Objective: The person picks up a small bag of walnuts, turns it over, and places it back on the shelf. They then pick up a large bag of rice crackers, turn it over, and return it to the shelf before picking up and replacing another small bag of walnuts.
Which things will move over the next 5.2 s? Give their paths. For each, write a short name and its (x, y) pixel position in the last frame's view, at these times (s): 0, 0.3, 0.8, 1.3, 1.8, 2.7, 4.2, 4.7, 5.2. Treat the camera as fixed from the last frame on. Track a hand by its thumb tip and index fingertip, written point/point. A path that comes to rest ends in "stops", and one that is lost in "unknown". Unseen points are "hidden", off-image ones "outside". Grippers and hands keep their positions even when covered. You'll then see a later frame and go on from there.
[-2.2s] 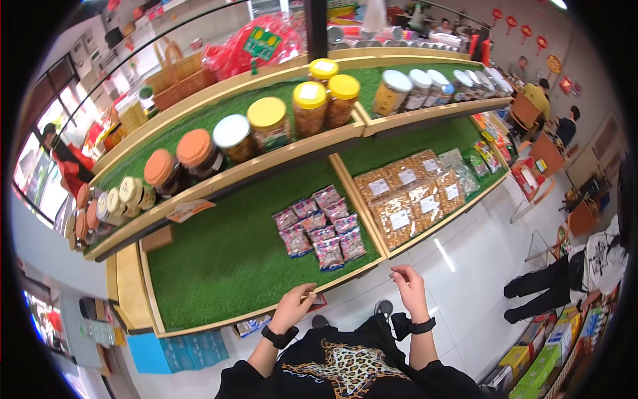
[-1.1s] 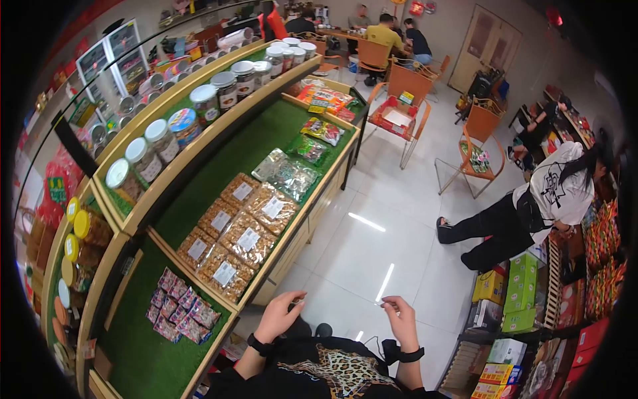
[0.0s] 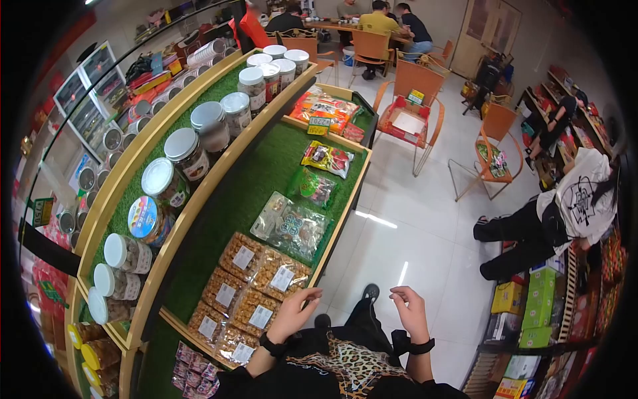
small red-topped walnut bag: hidden (355, 129) (355, 129) (355, 129) (355, 129) (355, 129) (356, 117) (391, 169) (425, 217)
left hand: (317, 302)/(319, 291) (351, 254)/(349, 243) (398, 201)/(394, 193) (393, 141)/(390, 135) (361, 123)/(358, 119) (357, 107)/(353, 108) (366, 113)/(358, 122) (405, 163)/(396, 176) (437, 212)/(429, 225)
right hand: (395, 296)/(392, 291) (408, 245)/(407, 241) (440, 201)/(439, 198) (436, 155)/(435, 154) (400, 126)/(399, 126) (366, 106)/(365, 106) (356, 105)/(352, 105) (398, 156)/(386, 161) (434, 207)/(425, 216)

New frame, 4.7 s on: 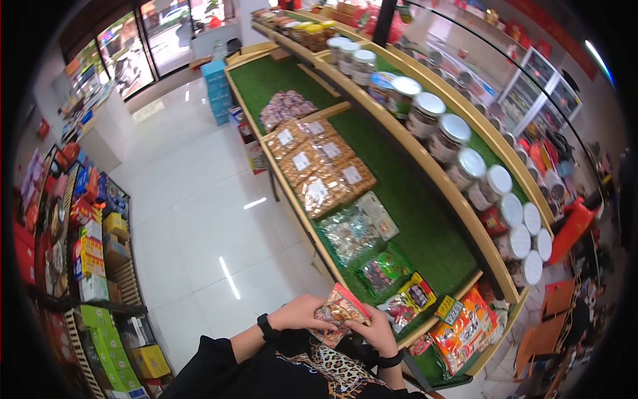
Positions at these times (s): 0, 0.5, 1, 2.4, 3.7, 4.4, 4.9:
small red-topped walnut bag: (339, 313) (260, 294) (219, 215) (175, 124) (234, 75) (250, 70) (270, 86)
left hand: (332, 328)/(327, 311) (253, 304)/(253, 295) (210, 217)/(213, 215) (167, 126)/(171, 127) (227, 75)/(228, 77) (244, 69)/(250, 70) (266, 85)/(272, 86)
right hand: (345, 322)/(350, 309) (257, 292)/(260, 284) (217, 233)/(224, 225) (172, 123)/(175, 125) (236, 76)/(244, 74) (244, 71)/(255, 73) (267, 85)/(275, 88)

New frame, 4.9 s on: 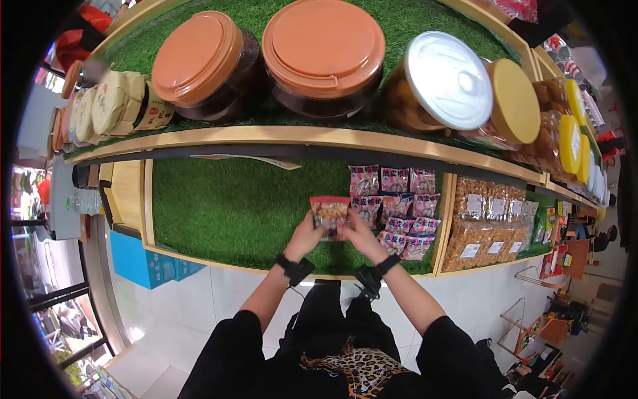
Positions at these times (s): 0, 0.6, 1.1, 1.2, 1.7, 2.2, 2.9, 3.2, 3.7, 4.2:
small red-topped walnut bag: (330, 215) (334, 191) (334, 191) (334, 191) (334, 191) (334, 191) hidden hidden hidden hidden
left hand: (323, 225)/(316, 207) (323, 225)/(312, 206) (400, 285)/(404, 278) (433, 298)/(436, 293) (498, 350)/(498, 351) (530, 331)/(530, 332) (554, 288)/(554, 287) (562, 285)/(561, 285) (567, 301)/(567, 300) (575, 285)/(575, 285)
right hand: (338, 229)/(343, 208) (376, 250)/(375, 241) (478, 333)/(481, 325) (483, 349)/(486, 341) (479, 388)/(482, 383) (506, 375)/(508, 370) (543, 333)/(544, 329) (553, 323)/(553, 319) (558, 325)/(559, 321) (565, 311)/(565, 307)

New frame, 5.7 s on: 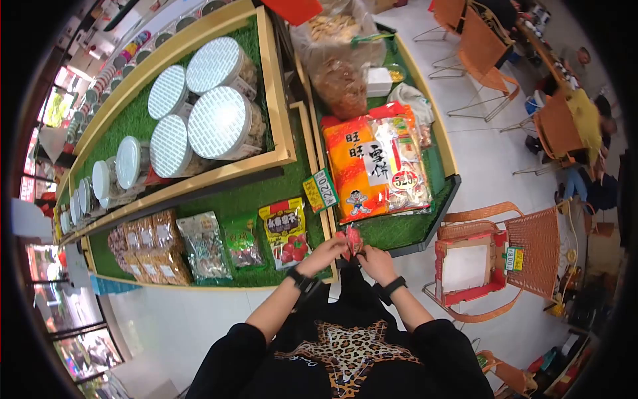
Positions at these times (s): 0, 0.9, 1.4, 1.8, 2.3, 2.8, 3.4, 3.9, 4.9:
small red-topped walnut bag: (354, 240) (355, 253) (309, 268) (237, 340) (206, 382) (184, 383) (148, 354) (131, 348) (112, 340)
left hand: (346, 248)/(347, 242) (354, 270)/(346, 244) (297, 292)/(291, 279) (229, 363)/(223, 344) outside/(206, 393) (184, 397)/(189, 394) (148, 365)/(156, 367) (131, 360)/(134, 360) (113, 346)/(116, 346)
right hand: (358, 257)/(364, 250) (368, 255)/(364, 255) (315, 297)/(314, 289) (235, 365)/(230, 353) outside/(204, 390) (181, 394)/(181, 388) (142, 363)/(144, 358) (131, 358)/(133, 354) (108, 344)/(111, 341)

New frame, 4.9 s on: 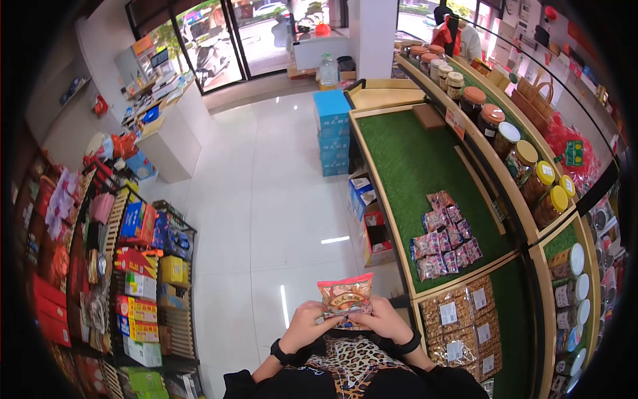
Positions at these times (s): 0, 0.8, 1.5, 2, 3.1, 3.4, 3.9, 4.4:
small red-topped walnut bag: (346, 299) (429, 227) (423, 181) (426, 201) (428, 206) (428, 206) (428, 206) hidden
left hand: (341, 320)/(335, 314) (423, 231)/(422, 224) (417, 179)/(414, 184) (420, 198)/(418, 196) (406, 238)/(408, 239) (398, 308)/(401, 310) (373, 388)/(374, 390) outside
right hand: (350, 315)/(350, 307) (425, 234)/(424, 228) (415, 181)/(421, 185) (422, 206)/(428, 209) (401, 291)/(406, 292) (351, 353)/(356, 356) (320, 392)/(324, 394) outside

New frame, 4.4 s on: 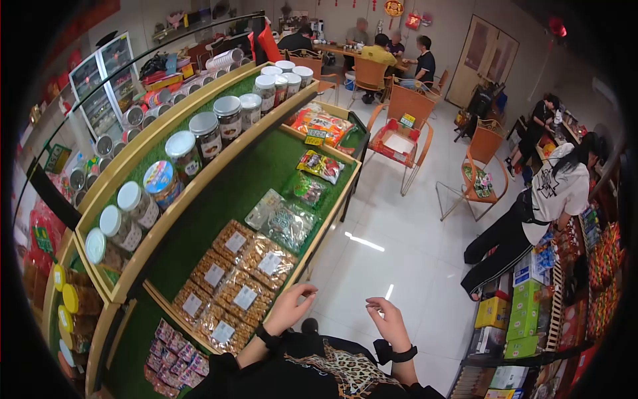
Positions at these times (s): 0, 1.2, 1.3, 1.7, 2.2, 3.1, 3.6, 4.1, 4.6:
small red-topped walnut bag: hidden (346, 148) (346, 148) (346, 148) (346, 148) (345, 140) (350, 126) (367, 147) (405, 189)
left hand: (313, 297)/(314, 291) (380, 182)/(378, 180) (379, 176)/(377, 175) (367, 137)/(364, 136) (349, 126)/(346, 126) (355, 150)/(345, 154) (354, 123)/(350, 130) (375, 146)/(367, 153) (415, 185)/(404, 195)
right hand: (369, 309)/(369, 301) (411, 185)/(408, 182) (407, 179)/(405, 178) (396, 143)/(394, 142) (375, 129)/(374, 127) (351, 140)/(351, 141) (348, 119)/(348, 122) (370, 142)/(360, 148) (409, 183)/(403, 192)

